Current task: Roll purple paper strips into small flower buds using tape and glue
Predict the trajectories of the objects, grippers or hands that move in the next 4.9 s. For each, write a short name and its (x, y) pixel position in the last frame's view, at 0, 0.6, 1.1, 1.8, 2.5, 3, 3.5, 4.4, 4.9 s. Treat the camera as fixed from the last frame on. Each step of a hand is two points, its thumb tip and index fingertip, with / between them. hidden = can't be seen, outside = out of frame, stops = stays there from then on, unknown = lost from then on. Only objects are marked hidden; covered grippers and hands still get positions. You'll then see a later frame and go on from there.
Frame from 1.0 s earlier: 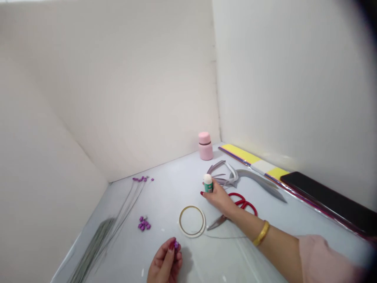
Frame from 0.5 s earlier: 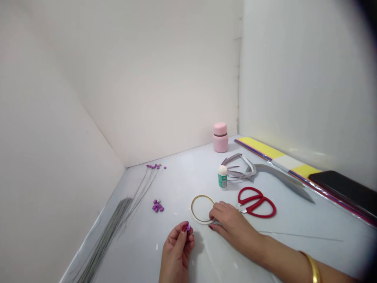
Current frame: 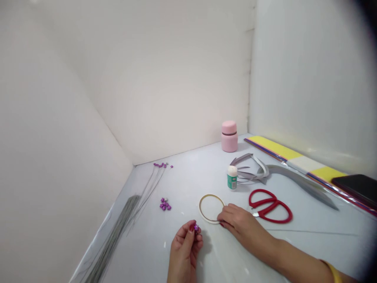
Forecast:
purple paper flower bud: (197, 228) (198, 229) (208, 235) (210, 238) (216, 244) (205, 236) stops
thin floral wire stem: (292, 231) (297, 245) (271, 226) (271, 226) (267, 223) (265, 220) (258, 210) (264, 220) (261, 220)
left hand: (197, 227)/(195, 223) (199, 228)/(196, 224) (209, 234)/(206, 230) (211, 236)/(209, 235) (214, 239)/(213, 241) (206, 234)/(204, 231) (206, 232)/(204, 230) (206, 233)/(204, 229) (208, 234)/(207, 232)
right hand: (223, 219)/(221, 227) (223, 222)/(219, 229) (222, 236)/(218, 245) (223, 238)/(221, 250) (228, 248)/(222, 255) (224, 238)/(222, 246) (222, 237)/(219, 243) (224, 228)/(224, 238) (224, 230)/(224, 240)

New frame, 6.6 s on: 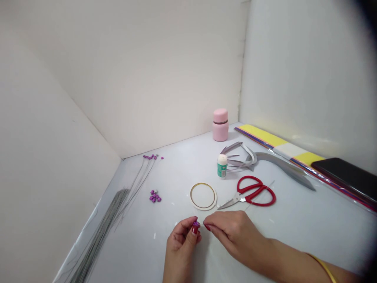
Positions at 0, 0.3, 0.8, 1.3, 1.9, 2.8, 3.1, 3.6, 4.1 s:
purple paper flower bud: (196, 225) (198, 227) (200, 231) (200, 234) (200, 232) (195, 227) (193, 225) (197, 229) (180, 229)
thin floral wire stem: (247, 208) (246, 207) (242, 209) (238, 209) (237, 209) hidden hidden hidden hidden
left hand: (197, 227)/(195, 220) (199, 228)/(199, 224) (200, 233)/(203, 232) (202, 235)/(205, 235) (202, 233)/(205, 232) (195, 227)/(197, 223) (193, 224)/(195, 222) (196, 226)/(195, 222) (178, 228)/(185, 226)
right hand: (212, 225)/(207, 232) (212, 227)/(207, 234) (215, 232)/(215, 240) (213, 234)/(214, 243) (211, 232)/(211, 241) (210, 231)/(207, 232) (209, 229)/(206, 232) (207, 228)/(204, 231) (209, 224)/(205, 226)

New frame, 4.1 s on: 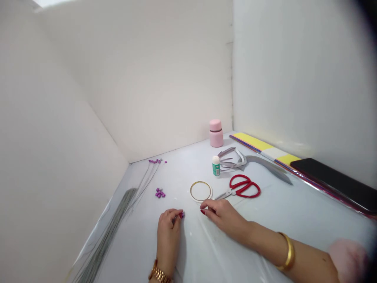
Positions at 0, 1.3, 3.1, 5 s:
thin floral wire stem: hidden (235, 223) (239, 212) (239, 212)
white tape roll: (201, 191) (201, 191) (201, 191) (193, 181)
left hand: (180, 214)/(185, 213) (191, 229)/(195, 234) (193, 217)/(193, 211) (193, 189)/(193, 191)
right hand: (205, 209)/(202, 212) (202, 232)/(197, 241) (248, 195)/(232, 193) unknown

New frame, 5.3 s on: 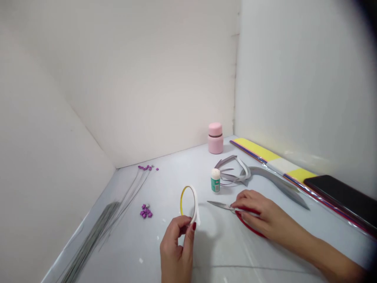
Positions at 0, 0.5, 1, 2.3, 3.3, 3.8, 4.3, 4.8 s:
purple paper flower bud: hidden hidden (169, 248) (171, 258) stops
white tape roll: (189, 205) (206, 213) (190, 210) (183, 226) (182, 229) (180, 229) stops
left hand: (192, 225)/(194, 224) (198, 240)/(204, 232) (161, 250)/(164, 241) (170, 263)/(173, 263) (170, 263)/(175, 262) stops
right hand: (242, 213)/(233, 213) (213, 237)/(210, 234) (188, 235)/(190, 229) (178, 252)/(177, 249) (176, 256)/(176, 254) (174, 251)/(175, 250) (173, 253)/(175, 253) (172, 254)/(174, 254)

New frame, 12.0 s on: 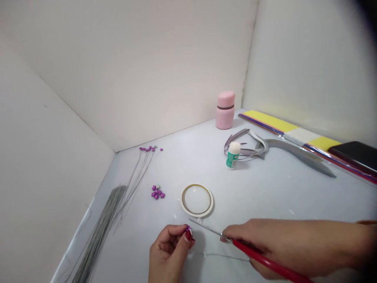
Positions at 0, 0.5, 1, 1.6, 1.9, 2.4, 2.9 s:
purple paper flower bud: (190, 231) (194, 239) (198, 241) (201, 239) (205, 241) (205, 239) (182, 225)
left hand: (192, 231)/(188, 231) (196, 240)/(192, 239) (204, 245)/(198, 242) (204, 240)/(201, 238) (208, 244)/(204, 240) (206, 242)/(204, 237) (184, 229)/(182, 226)

